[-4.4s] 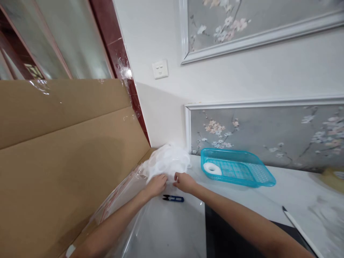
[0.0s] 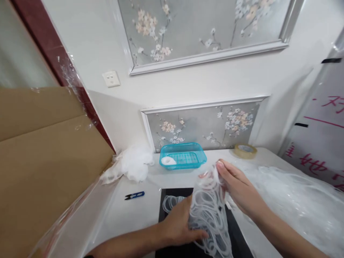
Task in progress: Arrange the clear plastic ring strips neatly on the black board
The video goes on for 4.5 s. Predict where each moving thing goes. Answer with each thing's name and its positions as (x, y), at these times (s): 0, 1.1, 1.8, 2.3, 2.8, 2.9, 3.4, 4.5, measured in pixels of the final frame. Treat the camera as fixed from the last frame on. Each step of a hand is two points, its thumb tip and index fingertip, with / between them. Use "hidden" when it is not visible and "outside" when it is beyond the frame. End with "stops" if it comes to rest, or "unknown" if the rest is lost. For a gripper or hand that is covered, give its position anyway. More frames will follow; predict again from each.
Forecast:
clear plastic sheet of rings: (209, 211) (190, 194) (198, 198) (199, 195) (185, 162) (185, 155) (193, 209) (193, 209)
white pen-shaped craft knife: (224, 195) (224, 195) (226, 166) (230, 207) (231, 143) (237, 129) (242, 218) (224, 166)
left hand: (200, 228)/(196, 190) (172, 177)/(173, 180) (198, 215)/(197, 194) (178, 197)/(188, 193) (152, 144)/(159, 143) (147, 134)/(156, 132) (166, 228)/(170, 226) (167, 169)/(165, 168)
right hand: (216, 163)/(220, 178) (206, 156)/(209, 169) (218, 168)/(218, 169) (230, 209)/(219, 200) (224, 143)/(223, 147) (227, 129)/(225, 133) (234, 214)/(246, 224) (216, 167)/(218, 168)

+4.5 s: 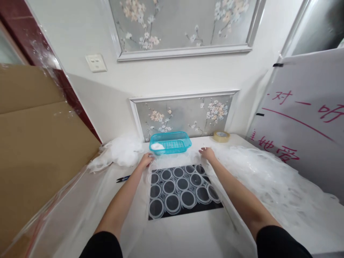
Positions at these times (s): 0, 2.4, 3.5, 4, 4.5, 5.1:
white pen-shaped craft knife: (204, 149) hidden (179, 202) (180, 240) (196, 204) (195, 202)
left hand: (155, 155)/(154, 154) (157, 232)/(159, 221) (156, 228)/(156, 225) (156, 229)/(159, 223) (163, 237)/(166, 223) (174, 244)/(175, 223)

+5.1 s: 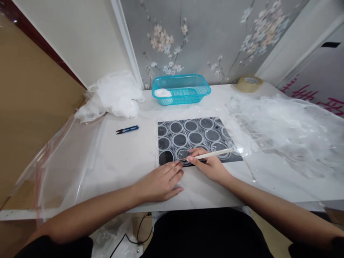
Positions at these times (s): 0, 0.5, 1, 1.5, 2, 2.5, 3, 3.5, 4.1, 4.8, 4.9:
white pen-shaped craft knife: (210, 154) (204, 188) (227, 154) (224, 155) (215, 176) (318, 121) (250, 146) (246, 146) (247, 164) (273, 147) (276, 146)
left hand: (184, 190)/(183, 172) (182, 191)/(184, 171) (201, 188)/(198, 167) (202, 180)/(199, 166) (201, 179)/(199, 163) (200, 178)/(199, 167) (223, 184)/(218, 165) (225, 179)/(219, 162) (222, 177)/(220, 160) (241, 181)/(235, 160) (241, 180)/(235, 160)
right hand: (188, 158)/(188, 161) (193, 164)/(185, 166) (206, 154)/(204, 158) (205, 154)/(204, 157) (204, 161)/(199, 162) (274, 110)/(265, 113) (226, 145)/(224, 148) (225, 147)/(223, 149) (224, 155)/(219, 156) (245, 142)/(240, 145) (249, 140)/(243, 142)

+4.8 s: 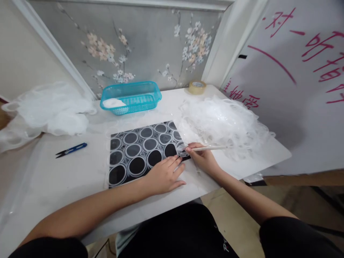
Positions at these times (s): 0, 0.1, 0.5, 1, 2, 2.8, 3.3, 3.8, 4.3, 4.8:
white pen-shaped craft knife: (207, 148) (209, 148) (201, 147) (200, 147) (222, 103) (188, 134) (153, 164) (136, 169) (136, 171) (132, 203)
left hand: (186, 185)/(184, 165) (187, 184)/(184, 165) (185, 181)/(182, 162) (185, 181)/(182, 162) (175, 189)/(178, 171) (162, 195)/(163, 189) (112, 210)/(110, 210) (110, 210)/(114, 198) stops
right hand: (187, 148)/(186, 151) (190, 145)/(188, 148) (185, 150)/(184, 152) (185, 149)/(184, 150) (209, 107)/(209, 108) (173, 136)/(170, 134) (129, 176)/(129, 176) (117, 185)/(118, 188) (118, 187)/(117, 189) (122, 188)/(117, 193)

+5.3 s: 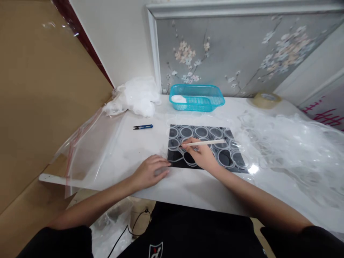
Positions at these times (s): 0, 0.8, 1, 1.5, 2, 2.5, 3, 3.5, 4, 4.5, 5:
white pen-shaped craft knife: (203, 143) (199, 157) (200, 157) (222, 140) (211, 151) (210, 153) (253, 127) (255, 147) (227, 155) (229, 167) hidden
thin clear plastic ring: (175, 154) (174, 158) (176, 155) (212, 141) hidden hidden hidden hidden hidden hidden hidden
left hand: (169, 170)/(172, 166) (173, 158)/(171, 164) (171, 158)/(171, 163) (174, 161)/(169, 165) (185, 177)/(188, 172) (185, 176)/(188, 171) (185, 176)/(187, 172) (204, 180)/(206, 172) (204, 179)/(206, 171) (205, 178)/(206, 170) (203, 179)/(205, 172)
right hand: (183, 144)/(182, 148) (178, 158)/(175, 160) (187, 146)/(182, 148) (224, 135)/(222, 138) (193, 157)/(191, 158) (192, 160)/(188, 162) (228, 129)/(221, 130) (235, 147)/(229, 147) (212, 159)/(208, 159) (210, 165)/(205, 164) unknown

